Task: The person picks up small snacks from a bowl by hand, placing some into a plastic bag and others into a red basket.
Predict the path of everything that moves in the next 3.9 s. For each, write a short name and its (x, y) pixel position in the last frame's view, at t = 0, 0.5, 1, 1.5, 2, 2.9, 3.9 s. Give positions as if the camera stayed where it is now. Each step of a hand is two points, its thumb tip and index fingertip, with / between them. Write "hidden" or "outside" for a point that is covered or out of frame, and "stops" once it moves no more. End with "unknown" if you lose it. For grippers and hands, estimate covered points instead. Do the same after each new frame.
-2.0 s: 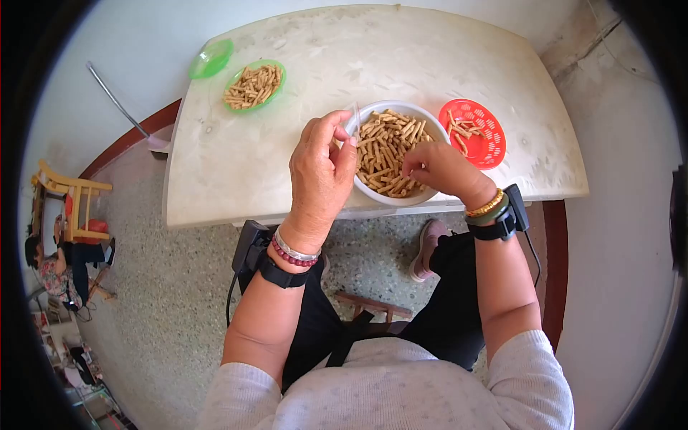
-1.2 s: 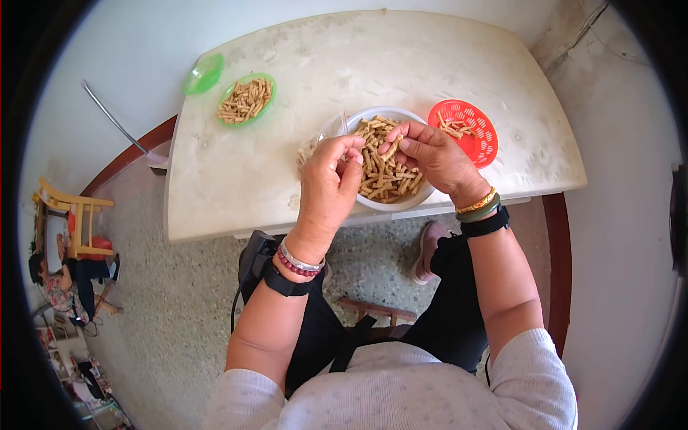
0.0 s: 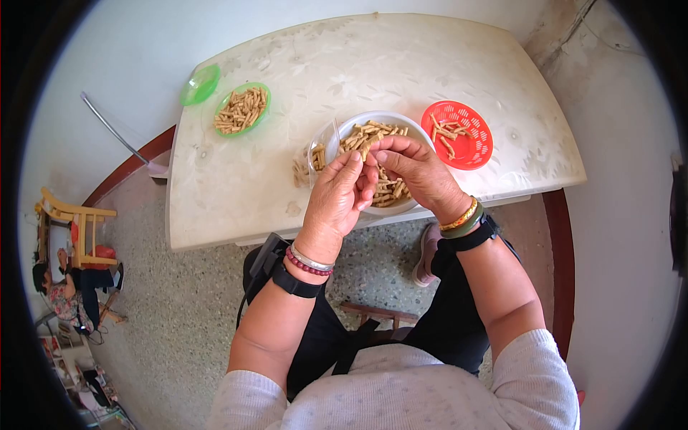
tan snack stick: (367, 149) (436, 121) hidden hidden hidden hidden hidden
tan snack stick: hidden hidden hidden hidden hidden (373, 152) (388, 142)
left hand: (355, 151)/(372, 160) (368, 158)/(383, 171) (352, 153)/(369, 163) (347, 156)/(358, 158) (352, 158)/(362, 161) (362, 165)/(361, 151) (268, 152)/(267, 139)
right hand: (381, 151)/(370, 147) (435, 121)/(433, 131) (465, 114)/(467, 119) (414, 156)/(412, 154) (400, 194)/(391, 192) (382, 160)/(378, 157) (388, 151)/(385, 136)

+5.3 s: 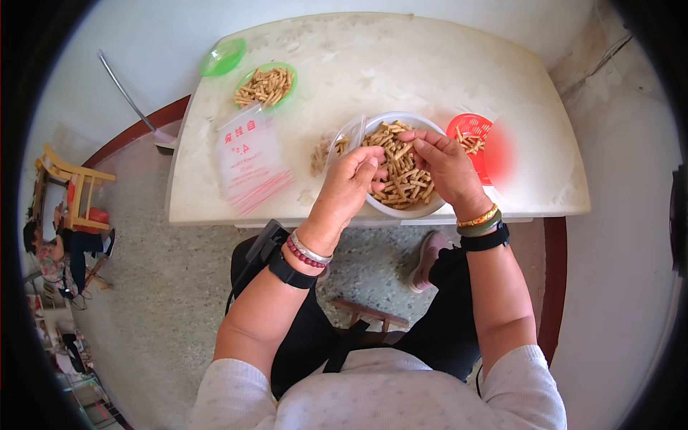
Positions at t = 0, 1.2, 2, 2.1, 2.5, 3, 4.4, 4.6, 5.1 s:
tan snack stick: (403, 150) (397, 148) (395, 147) (395, 148) (395, 147) (396, 147) (379, 139) (362, 136) hidden
left hand: (377, 157)/(384, 151) (390, 157)/(399, 163) (389, 155)/(399, 161) (388, 156)/(398, 161) (387, 157)/(398, 161) (390, 156)/(401, 163) (336, 150)/(322, 141) (318, 141)/(312, 141) unknown
right hand: (415, 142)/(402, 140) (611, 344)/(580, 359) (612, 368)/(594, 375) (617, 366)/(602, 374) (606, 372)/(588, 383) (550, 143)/(517, 164) (389, 141)/(389, 135) (376, 141)/(375, 130) (354, 138)/(344, 131)

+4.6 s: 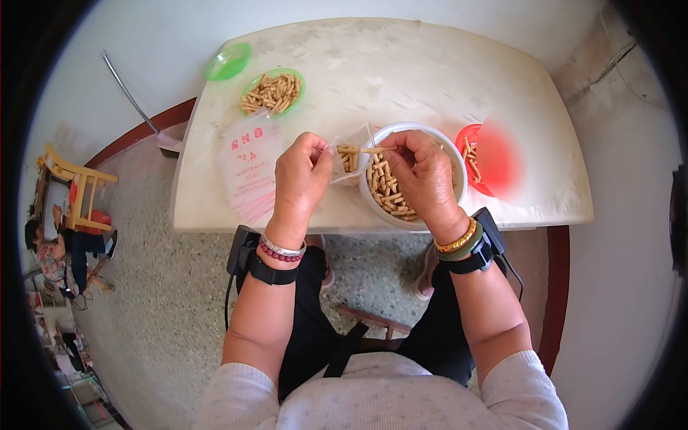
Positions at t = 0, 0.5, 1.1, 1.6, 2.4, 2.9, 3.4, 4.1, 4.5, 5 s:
clear plastic zip bag: (349, 157) (353, 157) (358, 158) (351, 162) (367, 147) (352, 160) (352, 160) (363, 157) (362, 158) (376, 152)
tan snack stick: hidden hidden hidden hidden hidden (436, 156) (421, 164) (379, 153) hidden hidden
right hand: (389, 154)/(388, 144) (367, 151)/(357, 144) (422, 170)/(419, 169) (404, 170)/(403, 168) (415, 173)/(413, 169) (452, 152)/(446, 146) (446, 161)/(438, 160) (395, 157)/(398, 154) (418, 141)/(415, 132) (407, 172)/(412, 171)

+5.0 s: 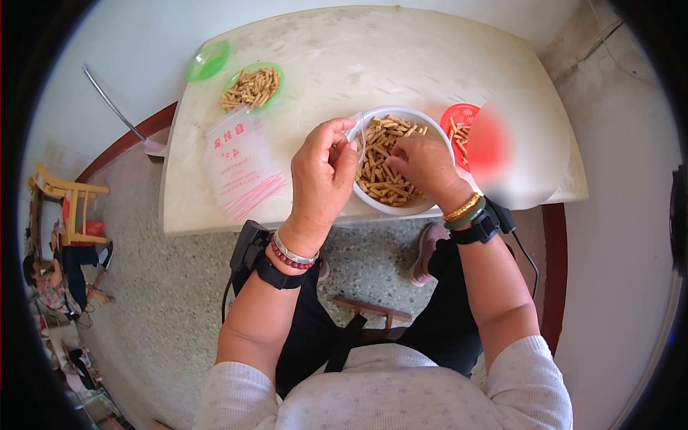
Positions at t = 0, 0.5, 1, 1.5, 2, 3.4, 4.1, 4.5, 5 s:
clear plastic zip bag: (355, 138) (348, 123) (348, 123) (348, 123) (341, 152) (342, 153) (350, 126) (350, 126) (340, 155)
tan snack stick: hidden (403, 152) (404, 151) (411, 141) (351, 145) hidden hidden hidden hidden
tan snack stick: hidden hidden hidden hidden hidden hidden (391, 143) (382, 143) (346, 146)
left hand: (349, 143)/(350, 124) (366, 150)/(367, 133) (399, 167)/(391, 154) (383, 146)/(381, 146) (326, 142)/(319, 136) (333, 141)/(330, 126) (379, 152)/(374, 147) (368, 149)/(366, 146) (330, 146)/(322, 125)
right hand: (392, 157)/(397, 155) (409, 148)/(406, 147) (420, 145)/(411, 140) (408, 148)/(401, 140) (361, 147)/(361, 139) (391, 153)/(395, 149) (411, 139)/(407, 147) (399, 139)/(391, 135) (365, 136)/(369, 132)

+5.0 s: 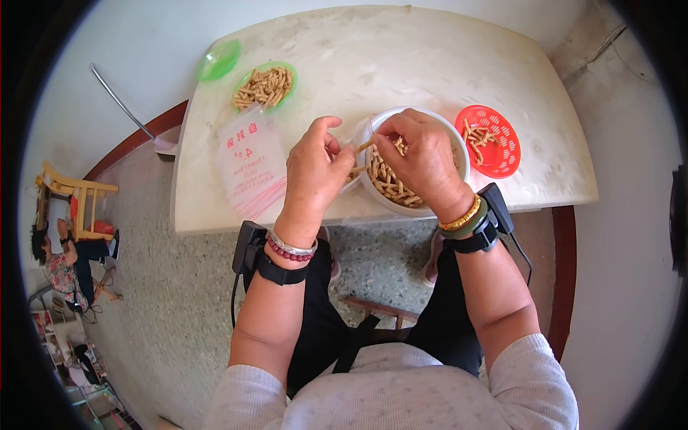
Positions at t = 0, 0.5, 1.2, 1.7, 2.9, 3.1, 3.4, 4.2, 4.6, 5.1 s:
clear plastic zip bag: (357, 156) (363, 140) (359, 154) (336, 159) (354, 151) (363, 151) (371, 154) (357, 172) stops
tan snack stick: hidden hidden hidden hidden hidden hidden hidden (427, 144) (437, 154) (445, 142)
left hand: (346, 146)/(338, 125) (343, 121)/(344, 104) (336, 128)/(333, 106) (400, 151)/(407, 128) (335, 140)/(331, 136) (340, 137)/(339, 134) (354, 141)/(350, 136) (416, 154)/(412, 136) (422, 155)/(421, 149) (425, 148)/(422, 140)
right hand: (383, 137)/(387, 133) (420, 151)/(418, 148) (423, 174)/(419, 174) (431, 144)/(422, 125) (387, 127)/(382, 120) (419, 135)/(415, 130) (423, 164)/(414, 164) (431, 152)/(430, 147) (434, 159)/(436, 141) (441, 153)/(443, 146)

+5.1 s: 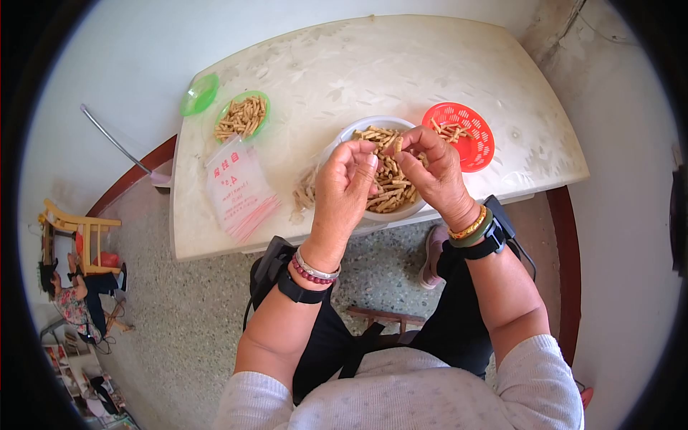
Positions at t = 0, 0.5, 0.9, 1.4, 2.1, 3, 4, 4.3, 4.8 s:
clear plastic zip bag: (307, 185) (307, 185) (307, 185) (307, 185) (307, 185) (325, 177) hidden hidden (327, 172)
tan snack stick: (397, 145) (379, 157) (388, 150) (384, 153) (388, 151) (354, 153) (344, 154) (341, 144) (363, 141)
left hand: (376, 155)/(375, 147) (366, 153)/(368, 150) (370, 157)/(377, 153) (375, 160)/(372, 153) (380, 168)/(376, 161) (313, 163)/(305, 154) (333, 162)/(330, 151) (330, 156)/(329, 154) (319, 153)/(311, 127)
right hand: (395, 156)/(396, 150) (386, 166)/(388, 153) (403, 145)/(396, 138) (399, 152)/(392, 143) (392, 152)/(386, 147) (363, 158)/(361, 152) (356, 156)/(353, 148) (356, 156)/(348, 147) (363, 151)/(363, 148)

